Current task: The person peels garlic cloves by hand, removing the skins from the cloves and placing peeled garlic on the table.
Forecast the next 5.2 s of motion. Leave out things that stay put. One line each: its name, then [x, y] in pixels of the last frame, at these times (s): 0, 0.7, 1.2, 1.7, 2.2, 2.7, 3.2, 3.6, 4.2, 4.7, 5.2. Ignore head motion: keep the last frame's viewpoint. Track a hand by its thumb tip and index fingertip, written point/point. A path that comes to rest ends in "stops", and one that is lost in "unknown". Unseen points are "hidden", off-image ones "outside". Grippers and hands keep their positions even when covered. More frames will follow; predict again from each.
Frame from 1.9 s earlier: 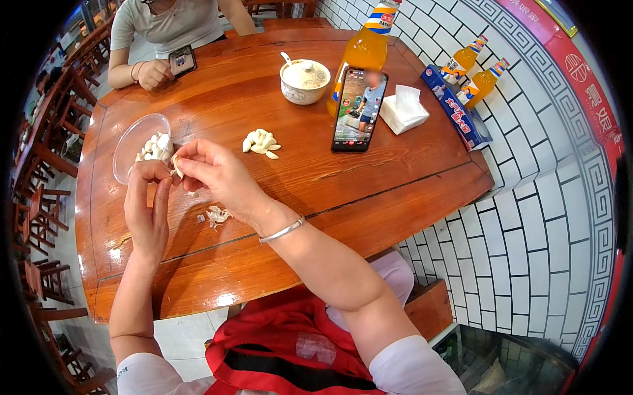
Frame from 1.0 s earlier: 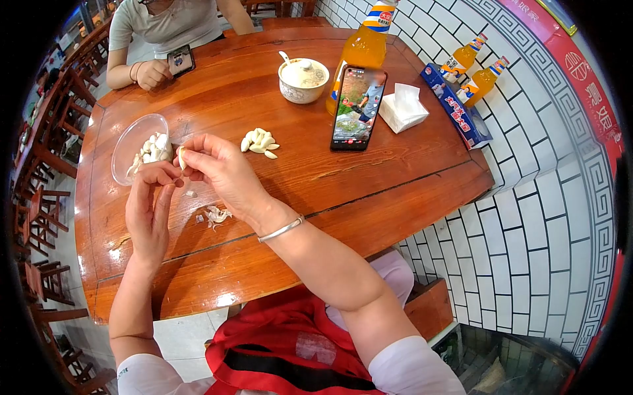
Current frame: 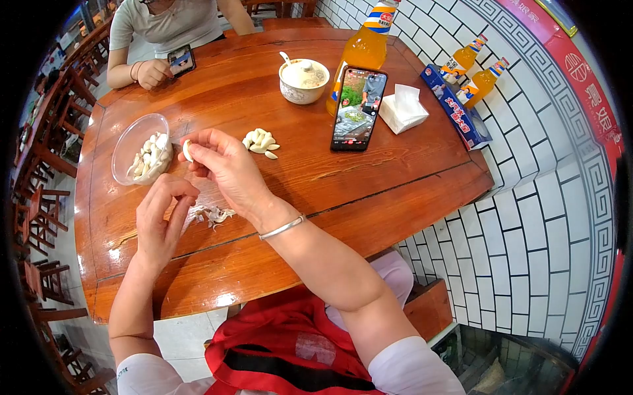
garlic clove: [187, 151] [185, 154] [180, 155] [177, 158] [172, 171] [167, 180] [165, 180] [166, 178] [167, 175] [166, 174] [170, 168]
left hand: [189, 197]/[190, 193] [184, 196]/[182, 192] [182, 194]/[183, 189] [182, 194]/[177, 190] [168, 186]/[161, 177] [163, 181]/[162, 171] [162, 182]/[159, 175] [161, 181]/[156, 178] [161, 180]/[157, 177] [162, 180]/[156, 180] [157, 184]/[157, 183]
right hand: [192, 145]/[185, 143] [190, 148]/[186, 145] [187, 150]/[183, 147] [181, 157]/[183, 151] [174, 174]/[170, 164] [171, 179]/[166, 171] [169, 187]/[167, 173] [170, 177]/[171, 171] [171, 178]/[173, 170] [170, 177]/[166, 168] [179, 161]/[171, 159]

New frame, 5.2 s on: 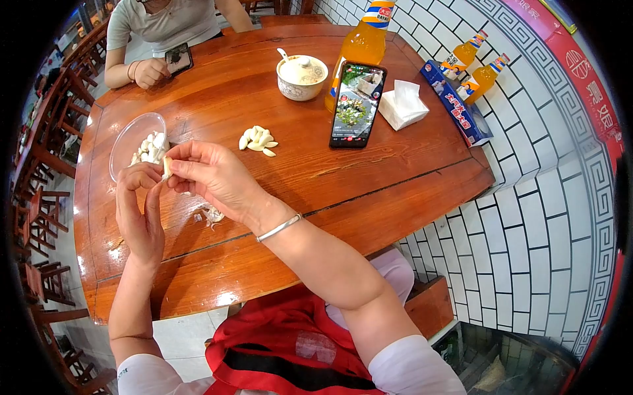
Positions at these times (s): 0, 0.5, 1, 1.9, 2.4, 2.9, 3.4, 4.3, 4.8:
garlic clove: [166, 168] [174, 158] [178, 150] [165, 177] stops
left hand: [153, 184]/[153, 183] [170, 195]/[163, 194] [175, 193]/[173, 189] [159, 181]/[155, 176] [159, 180]/[153, 179] [158, 179]/[152, 179] [157, 176]/[155, 181] [155, 177]/[154, 177] [154, 179]/[151, 174]
right hand: [175, 160]/[167, 159] [181, 152]/[173, 146] [186, 149]/[175, 138] [166, 186]/[164, 173] stops

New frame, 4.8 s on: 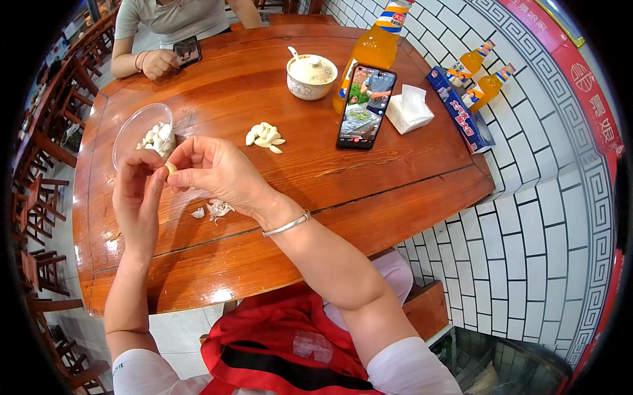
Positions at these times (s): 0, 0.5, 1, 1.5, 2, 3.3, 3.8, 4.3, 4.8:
garlic clove: [171, 169] [172, 170] [171, 171] [168, 171] [171, 170] [169, 179] [173, 179] [178, 171] [182, 160]
left hand: [161, 170]/[158, 164] [163, 169]/[160, 169] [163, 170]/[161, 171] [161, 173]/[155, 173] [163, 172]/[159, 169] [161, 175]/[157, 172] [165, 176]/[160, 174] [172, 182]/[166, 176] [177, 185]/[167, 184]
right hand: [171, 178]/[171, 165] [171, 178]/[173, 165] [170, 180]/[171, 167] [170, 180]/[168, 167] [171, 180]/[171, 164] [174, 167]/[170, 165] [175, 162]/[172, 165] [183, 155]/[178, 159] [188, 143]/[182, 147]

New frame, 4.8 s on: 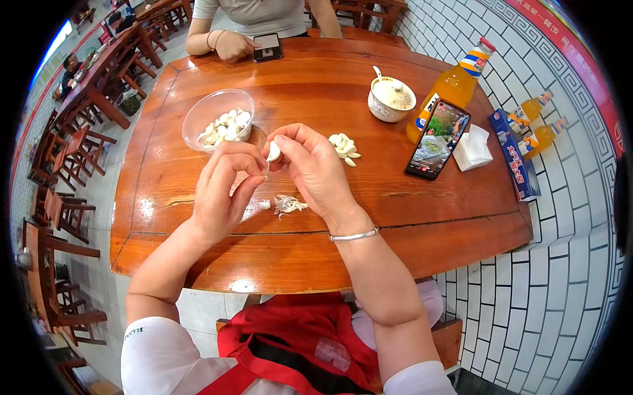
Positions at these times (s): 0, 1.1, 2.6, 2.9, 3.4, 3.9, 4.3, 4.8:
left hand: [264, 174]/[256, 170] [260, 166]/[254, 158] [270, 175]/[261, 169] [268, 172]/[258, 164] [262, 170]/[253, 156] [259, 169]/[253, 158] stops
right hand: [281, 137]/[273, 139] [265, 149]/[262, 144] [283, 136]/[278, 126] [276, 142]/[275, 132] [268, 150]/[268, 139] [266, 153]/[265, 141] stops

